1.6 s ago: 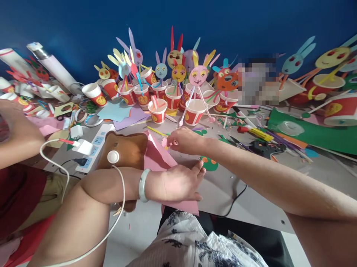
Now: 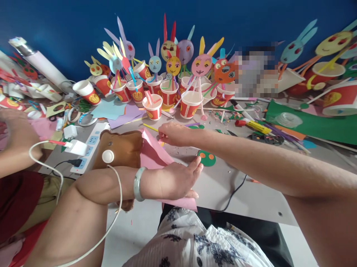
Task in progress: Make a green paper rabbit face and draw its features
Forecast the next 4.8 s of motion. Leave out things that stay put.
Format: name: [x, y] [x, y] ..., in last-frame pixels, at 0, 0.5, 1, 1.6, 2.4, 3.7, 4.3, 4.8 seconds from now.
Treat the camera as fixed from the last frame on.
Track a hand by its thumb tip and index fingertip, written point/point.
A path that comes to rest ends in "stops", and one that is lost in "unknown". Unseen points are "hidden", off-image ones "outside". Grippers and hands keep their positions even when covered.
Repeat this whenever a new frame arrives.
small pink paper piece: [162, 139] [162, 140] [163, 139] [186, 123] [195, 146] [198, 145] stops
large pink paper sheet: [158, 162] [159, 162] [159, 162] [160, 163] [167, 163] stops
left hand: [197, 195]/[201, 165] [195, 196]/[201, 165] [194, 195]/[200, 165] [195, 194]/[199, 167] [206, 195]/[201, 172] [206, 190]/[204, 163] [202, 174]/[197, 150] [200, 168]/[195, 147]
right hand: [164, 140]/[163, 140] [165, 136]/[165, 139] [170, 135]/[167, 134] [185, 124]/[190, 127] [199, 145]/[197, 148] [203, 143]/[198, 145] [203, 145]/[200, 141] [206, 150]/[205, 149]

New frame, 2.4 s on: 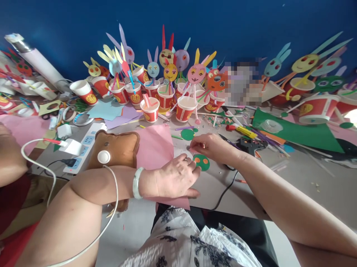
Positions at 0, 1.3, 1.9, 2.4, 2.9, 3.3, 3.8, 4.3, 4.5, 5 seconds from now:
large pink paper sheet: [158, 161] [158, 161] [158, 161] [158, 161] [158, 161] [158, 161] [158, 161] [158, 161] [164, 168] [162, 173]
left hand: [198, 194]/[194, 172] [199, 190]/[197, 164] [195, 174]/[191, 152] [193, 169]/[190, 149] [194, 169]/[188, 154] [191, 167]/[187, 156] [179, 148]/[181, 152] [179, 148]/[179, 151] [173, 146]/[173, 148] [152, 145]/[153, 149]
right hand: [193, 147]/[191, 150] [197, 145]/[192, 147] [197, 147]/[194, 143] [199, 152]/[198, 151] unknown

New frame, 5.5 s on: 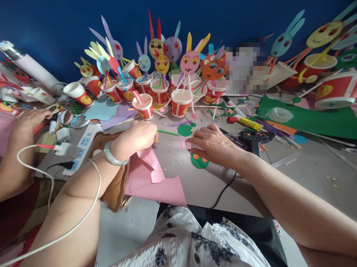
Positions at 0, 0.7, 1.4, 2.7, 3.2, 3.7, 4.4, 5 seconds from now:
left hand: [150, 135]/[149, 138] [151, 133]/[152, 136] [157, 135]/[159, 134] [173, 151]/[173, 153] [171, 150]/[171, 153] [169, 146]/[168, 152] [168, 150]/[173, 152] [172, 152]/[175, 153]
right hand: [191, 147]/[189, 144] [192, 147]/[188, 143] [190, 147]/[187, 145] [195, 138]/[197, 143] [195, 137]/[196, 141] [191, 140]/[193, 144] [190, 141]/[189, 142] [194, 140]/[196, 140]

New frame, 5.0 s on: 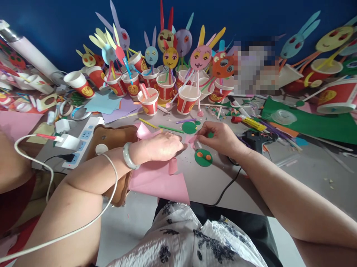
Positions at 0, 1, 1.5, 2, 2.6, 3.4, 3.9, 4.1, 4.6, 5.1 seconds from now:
left hand: [176, 149]/[178, 150] [180, 148]/[176, 154] [178, 155]/[184, 156] [182, 157]/[189, 155] [181, 144]/[184, 144] [187, 141]/[182, 145] [190, 153]/[198, 148] [188, 155]/[192, 149] [185, 154]/[187, 149] [185, 156]/[190, 149]
right hand: [199, 137]/[201, 138] [190, 143]/[189, 141] [183, 136]/[185, 139] [176, 129]/[172, 131] [204, 142]/[192, 143] [192, 144]/[191, 139] [209, 129]/[213, 134] [203, 134]/[209, 139] [205, 137]/[204, 139] [197, 139]/[192, 136]

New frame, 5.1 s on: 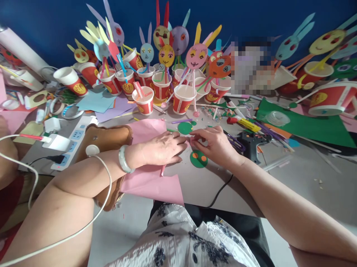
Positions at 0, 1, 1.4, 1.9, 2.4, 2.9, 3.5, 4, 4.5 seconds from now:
left hand: [180, 157]/[185, 150] [179, 159]/[184, 147] [181, 158]/[185, 148] [180, 161]/[184, 148] [179, 166]/[186, 148] [181, 167]/[186, 148] [181, 165]/[186, 146] [184, 161]/[187, 143] [180, 156]/[188, 138]
right hand: [192, 139]/[188, 136] [197, 147]/[190, 144] [199, 147]/[190, 144] [198, 147]/[191, 145] [198, 151]/[187, 147] [198, 152]/[188, 147] [198, 152]/[191, 150] [199, 153]/[188, 149] [198, 153]/[188, 151]

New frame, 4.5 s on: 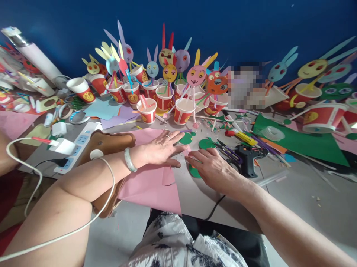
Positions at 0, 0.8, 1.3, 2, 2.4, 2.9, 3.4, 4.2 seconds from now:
yellow utility knife: [246, 139] [246, 139] [243, 135] [210, 150] [197, 152] [193, 153] [201, 149] [199, 146]
left hand: [179, 165]/[187, 148] [178, 172]/[187, 147] unknown
right hand: [197, 163]/[187, 160] [231, 138]/[222, 132] [238, 137]/[247, 141] [201, 152]/[201, 148] [192, 156]/[191, 154] [190, 156]/[189, 154] [194, 152]/[195, 150] [192, 150]/[195, 151]

